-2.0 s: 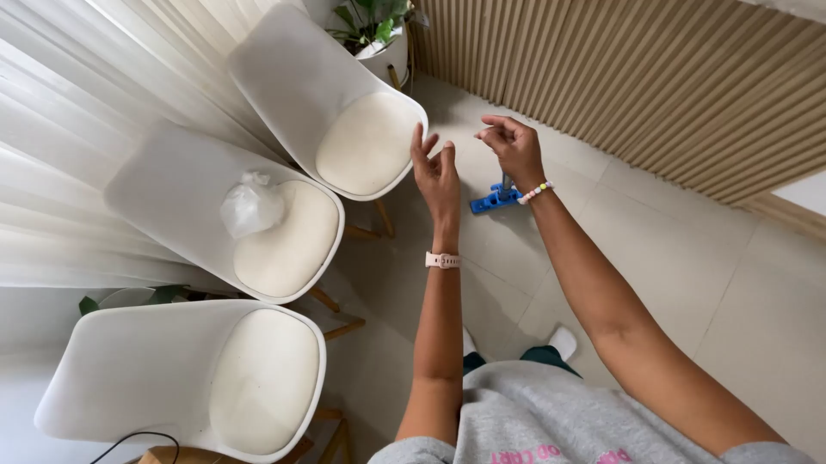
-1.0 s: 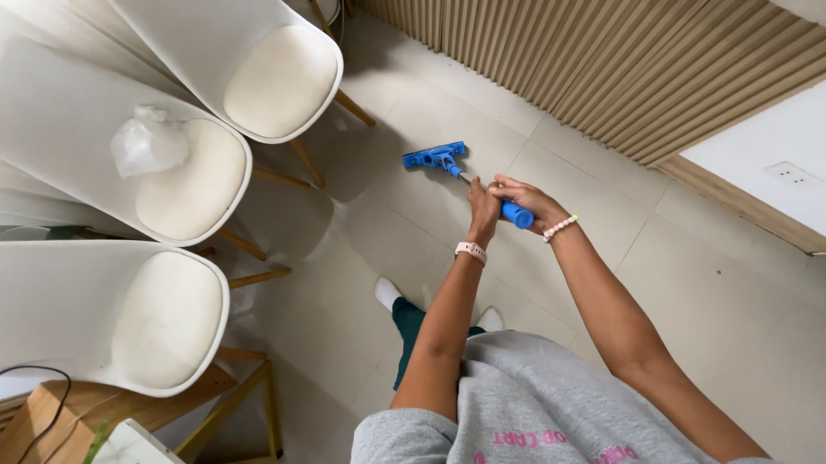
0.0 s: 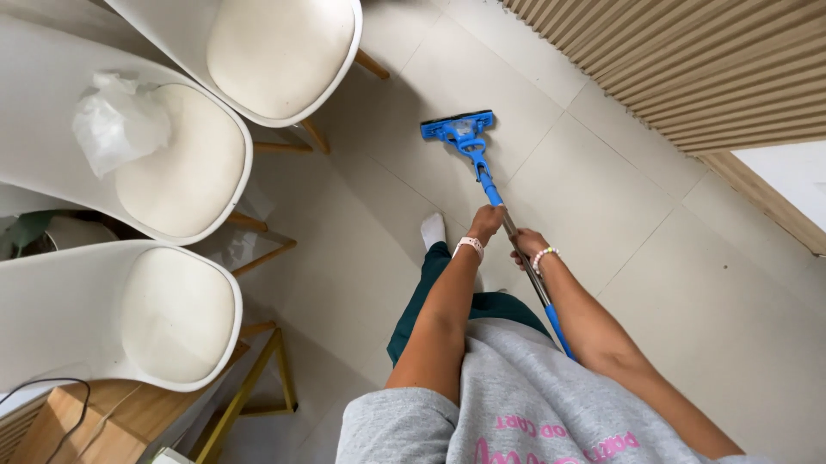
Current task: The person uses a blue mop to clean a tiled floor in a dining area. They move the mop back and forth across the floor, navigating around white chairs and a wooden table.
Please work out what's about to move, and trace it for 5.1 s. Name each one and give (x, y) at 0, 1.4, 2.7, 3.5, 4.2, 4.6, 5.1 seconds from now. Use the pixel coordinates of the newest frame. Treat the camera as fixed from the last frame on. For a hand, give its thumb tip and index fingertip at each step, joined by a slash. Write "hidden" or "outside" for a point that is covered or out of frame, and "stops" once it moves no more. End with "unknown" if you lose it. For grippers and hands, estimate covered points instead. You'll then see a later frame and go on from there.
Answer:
blue sponge mop with metal handle: (496, 201) (518, 141) (569, 237) (459, 29) (488, 74) (540, 128) (493, 47)
left hand: (501, 207)/(501, 218) (549, 145)/(543, 152) (605, 260)/(577, 245) (481, 46)/(475, 49) (522, 73)/(523, 75) (581, 127)/(578, 130) (543, 56)/(543, 66)
right hand: (511, 236)/(515, 232) (537, 177)/(532, 181) (606, 280)/(597, 265) (485, 68)/(485, 64) (519, 111)/(521, 106) (575, 168)/(574, 157) (531, 68)/(529, 66)

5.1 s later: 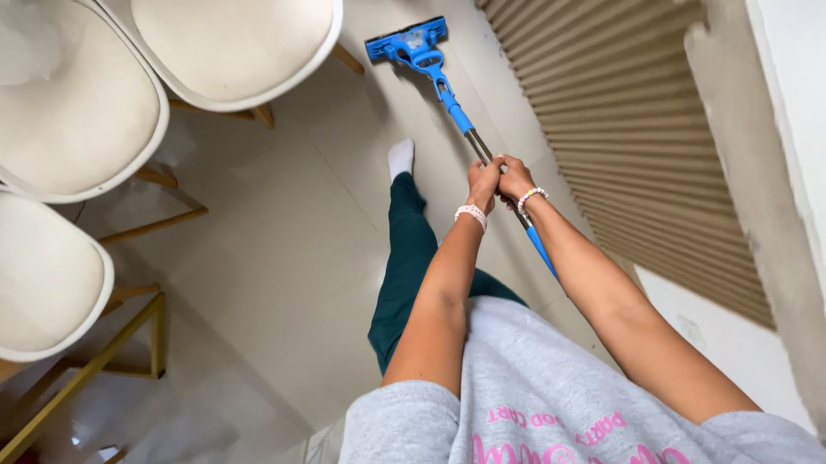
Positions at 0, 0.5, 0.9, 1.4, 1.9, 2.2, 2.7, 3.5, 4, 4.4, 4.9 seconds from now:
blue sponge mop with metal handle: (467, 129) outside (481, 36) (485, 232) (470, 221) (443, 131) (423, 145) (433, 346) (388, 284) (357, 225) (417, 319)
left hand: (510, 159)/(508, 163) (509, 21)/(506, 37) (513, 83)/(508, 97) (510, 265)/(503, 269) (491, 262)/(483, 265) (466, 185)/(460, 191) (446, 198)/(441, 202) (453, 364)/(452, 362) (413, 315)/(411, 313) (375, 259)/(374, 259) (441, 352)/(438, 346)
right hand: (492, 172)/(493, 165) outside (511, 70)/(508, 67) (509, 286)/(505, 270) (489, 272)/(487, 261) (463, 172)/(460, 165) (440, 186)/(435, 183) (448, 408)/(448, 383) (400, 335)/(404, 320) (369, 271)/(375, 258) (437, 360)/(437, 346)

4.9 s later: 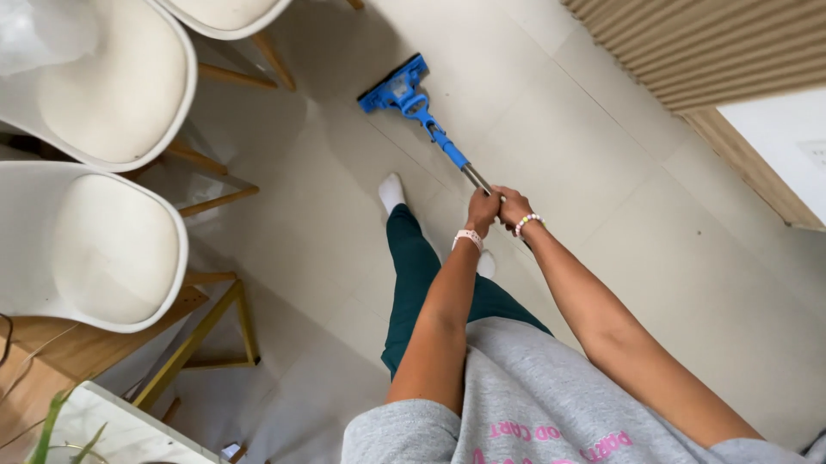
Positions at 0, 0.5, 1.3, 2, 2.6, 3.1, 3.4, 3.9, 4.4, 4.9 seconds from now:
blue sponge mop with metal handle: (463, 164) (533, 226) (522, 24) (613, 212) (612, 103) (611, 65) (631, 155) (652, 249) (640, 130) (639, 165)
left hand: (499, 188)/(495, 193) (570, 245)/(561, 245) (549, 73)/(542, 86) (663, 224)/(649, 223) (663, 119)/(647, 124) (651, 99)/(637, 110) (682, 182)/(663, 184) (704, 280)/(679, 273) (675, 181)/(645, 182) (675, 215)/(641, 209)
right hand: (497, 199)/(493, 190) (556, 265)/(557, 258) (546, 62)/(550, 53) (634, 260)/(630, 246) (633, 148)/(626, 141) (629, 112)/(629, 105) (649, 200)/(644, 190) (673, 298)/(668, 285) (671, 168)/(662, 166) (663, 209)/(658, 203)

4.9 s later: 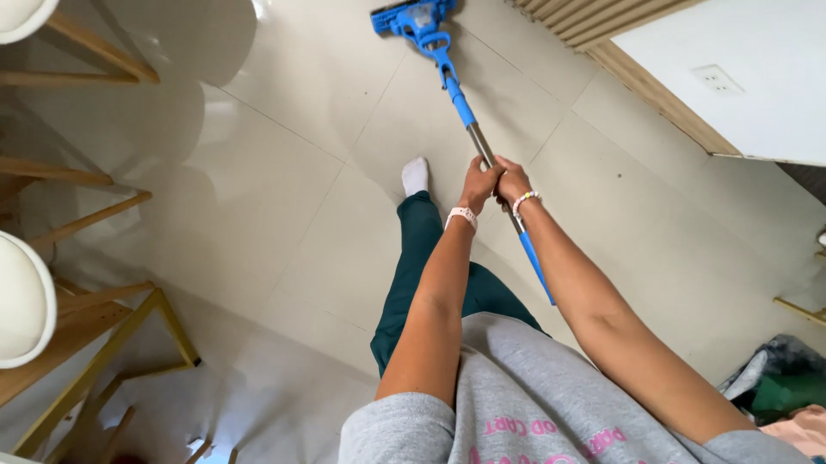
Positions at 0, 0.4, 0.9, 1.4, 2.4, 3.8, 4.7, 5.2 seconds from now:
blue sponge mop with metal handle: (470, 122) (483, 245) (426, 246) (285, 133) (374, 312) (231, 269) (180, 298) (64, 241)
left hand: (508, 173)/(487, 169) (522, 289)/(497, 270) (468, 284)/(450, 265) (328, 166)/(319, 159) (413, 343)/(405, 327) (273, 284)/(284, 279) (215, 315)/(227, 308) (106, 254)/(116, 248)
right hand: (495, 168)/(495, 162) (510, 304)/(507, 277) (458, 302)/(455, 271) (323, 189)/(321, 162) (406, 370)/(405, 339) (248, 328)/(253, 299) (206, 351)/(212, 323) (91, 279)/(99, 257)

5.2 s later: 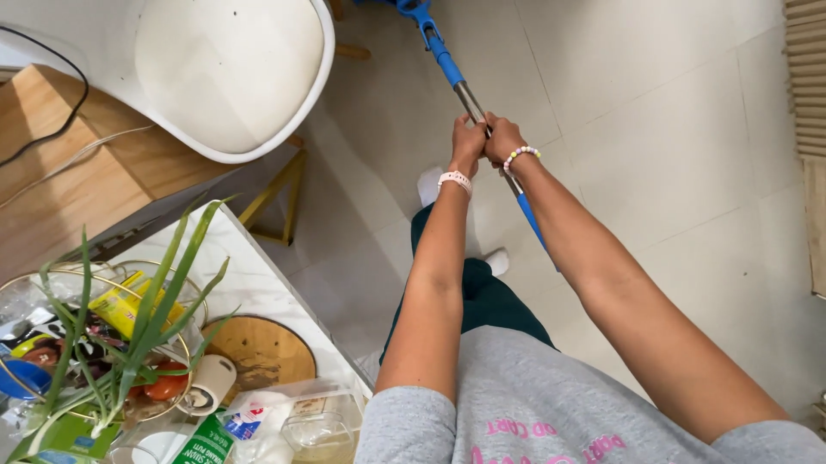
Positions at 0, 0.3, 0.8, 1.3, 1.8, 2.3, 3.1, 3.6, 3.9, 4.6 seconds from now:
blue sponge mop with metal handle: (457, 81) (491, 147) (579, 288) (593, 223) (611, 72) (613, 191) (670, 226) (737, 84) (717, 156) (703, 303)
left hand: (484, 118)/(469, 114) (518, 179)/(501, 173) (598, 323)/(579, 313) (619, 267)/(600, 256) (616, 129)/(597, 124) (621, 236)/(608, 232) (687, 268)/(663, 263) (802, 133)/(737, 131) (744, 206)/(702, 201) (715, 343)/(688, 329)
right hand: (480, 138)/(486, 118) (512, 205)/(520, 184) (588, 355)/(596, 328) (598, 284)/(605, 260) (609, 146)/(622, 117) (626, 256)/(636, 229) (674, 288)/(678, 264) (705, 158)/(700, 140) (705, 224)/(700, 204) (713, 367)/(712, 342)

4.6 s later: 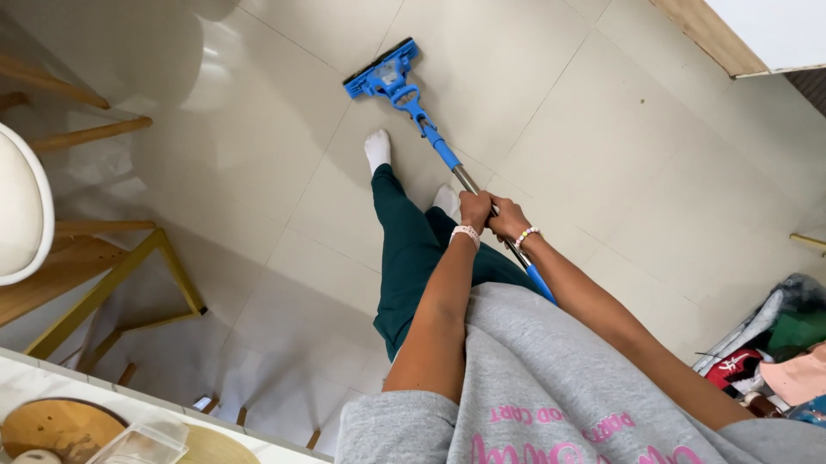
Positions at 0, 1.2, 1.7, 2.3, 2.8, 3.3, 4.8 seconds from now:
blue sponge mop with metal handle: (454, 164) (449, 60) (535, 179) (547, 32) (572, 10) (634, 152) (771, 69)
left hand: (489, 196)/(476, 196) (489, 93)/(467, 100) (565, 209)/(550, 216) (583, 72)/(569, 84) (598, 54)/(581, 66) (650, 183)/(634, 189) outside/(793, 107)
right hand: (489, 221)/(488, 196) (480, 93)/(475, 110) (571, 235)/(563, 221) (583, 66)/(571, 82) (602, 51)/(597, 51) (685, 202)/(672, 185) (799, 109)/(783, 115)

